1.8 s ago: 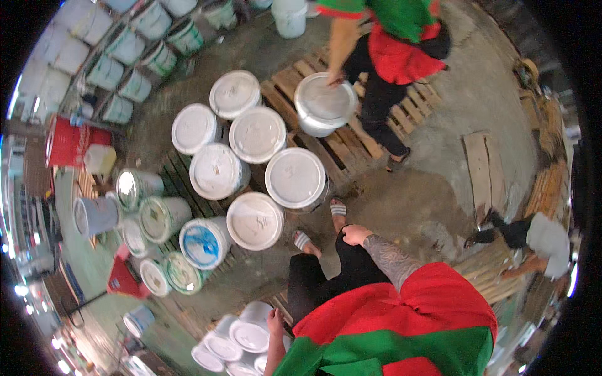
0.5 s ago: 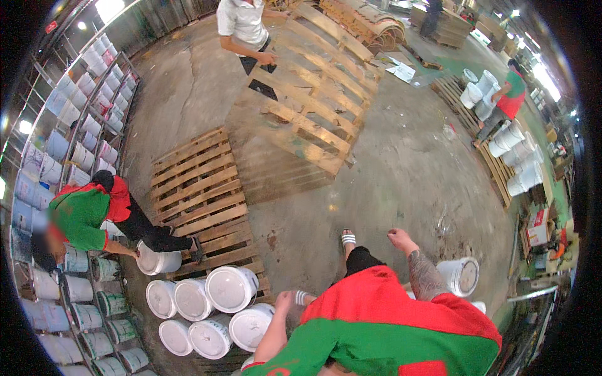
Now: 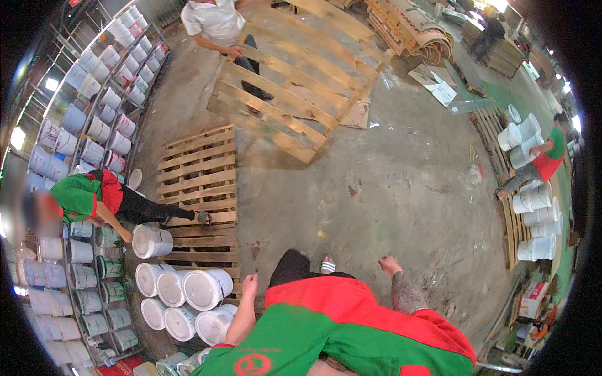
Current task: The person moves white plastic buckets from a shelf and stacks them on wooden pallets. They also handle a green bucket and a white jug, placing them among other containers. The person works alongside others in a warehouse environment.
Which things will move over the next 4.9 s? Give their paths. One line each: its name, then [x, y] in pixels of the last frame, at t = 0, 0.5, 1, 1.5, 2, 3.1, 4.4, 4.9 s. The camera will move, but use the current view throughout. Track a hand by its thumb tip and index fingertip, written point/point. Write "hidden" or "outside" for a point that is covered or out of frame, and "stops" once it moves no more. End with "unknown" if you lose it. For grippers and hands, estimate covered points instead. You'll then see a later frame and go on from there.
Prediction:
left hand: [257, 274]/[256, 278] [280, 206]/[279, 213] [288, 108]/[287, 112] [319, 79]/[318, 83] [360, 40]/[358, 42] [454, 50]/[453, 51] [466, 56]/[464, 56] [484, 64]/[482, 64]
right hand: [379, 262]/[381, 265] [387, 203]/[386, 205] [381, 133]/[383, 139] [393, 86]/[394, 90] [417, 106]/[418, 112] [475, 85]/[473, 88] [476, 88]/[475, 90] [487, 91]/[485, 92]

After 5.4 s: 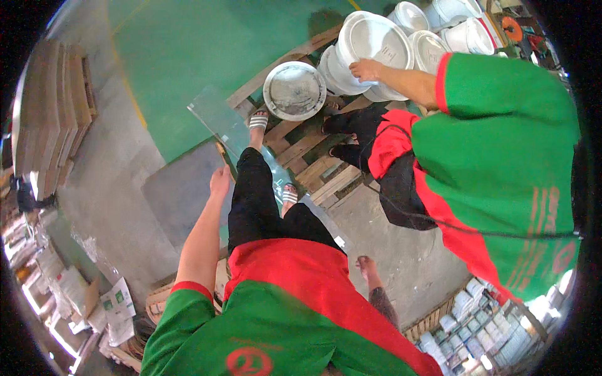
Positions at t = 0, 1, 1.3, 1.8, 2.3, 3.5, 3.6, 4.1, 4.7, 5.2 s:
stained white bucket with black smears: [294, 91] [295, 98] [296, 100] [295, 87] [294, 105] [298, 242] [290, 251] [276, 257] [289, 249] [285, 249]
left hand: [228, 167]/[227, 172] [258, 99]/[271, 104] [258, 99]/[267, 102] [290, 105]/[289, 106] [276, 115]/[267, 108] [182, 131]/[179, 125] [170, 134]/[170, 126] [173, 120]/[170, 115] [188, 113]/[189, 104] [211, 121]/[212, 114]
right hand: [359, 256]/[357, 257] [319, 276]/[319, 281] [321, 269]/[321, 273] [304, 112]/[309, 111] [298, 126]/[299, 132] [276, 247]/[280, 248] [271, 254]/[274, 254] [280, 276]/[280, 277] [269, 248]/[272, 250] [247, 233]/[246, 231]

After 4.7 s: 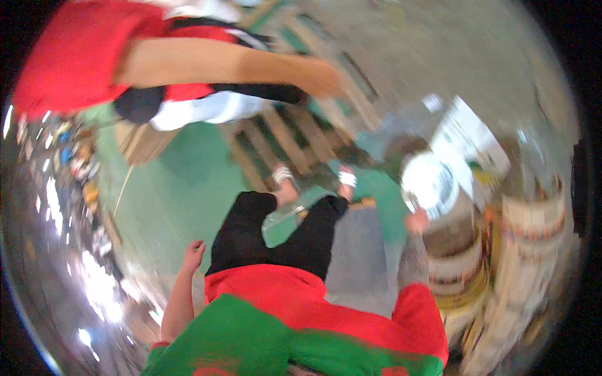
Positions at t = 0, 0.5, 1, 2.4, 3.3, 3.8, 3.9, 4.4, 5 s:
white lidded bucket with wire handle: [235, 106] [235, 106] [235, 106] [235, 106] [232, 108] [210, 97] [209, 96] [238, 99] [386, 91]
left hand: [205, 245]/[203, 241] [221, 230]/[220, 225] [234, 240]/[236, 239] [188, 186]/[191, 187] [170, 154]/[172, 155] [167, 166]/[170, 170] [165, 167]/[168, 170] [151, 195]/[153, 201] [227, 53]/[224, 61]
right hand: [410, 213]/[415, 209] [364, 235]/[366, 234] [392, 193]/[394, 191] [298, 182]/[307, 187] [259, 107]/[259, 112] [228, 104]/[226, 108] [222, 99]/[220, 102] [237, 102]/[239, 104] [383, 104]/[383, 112]

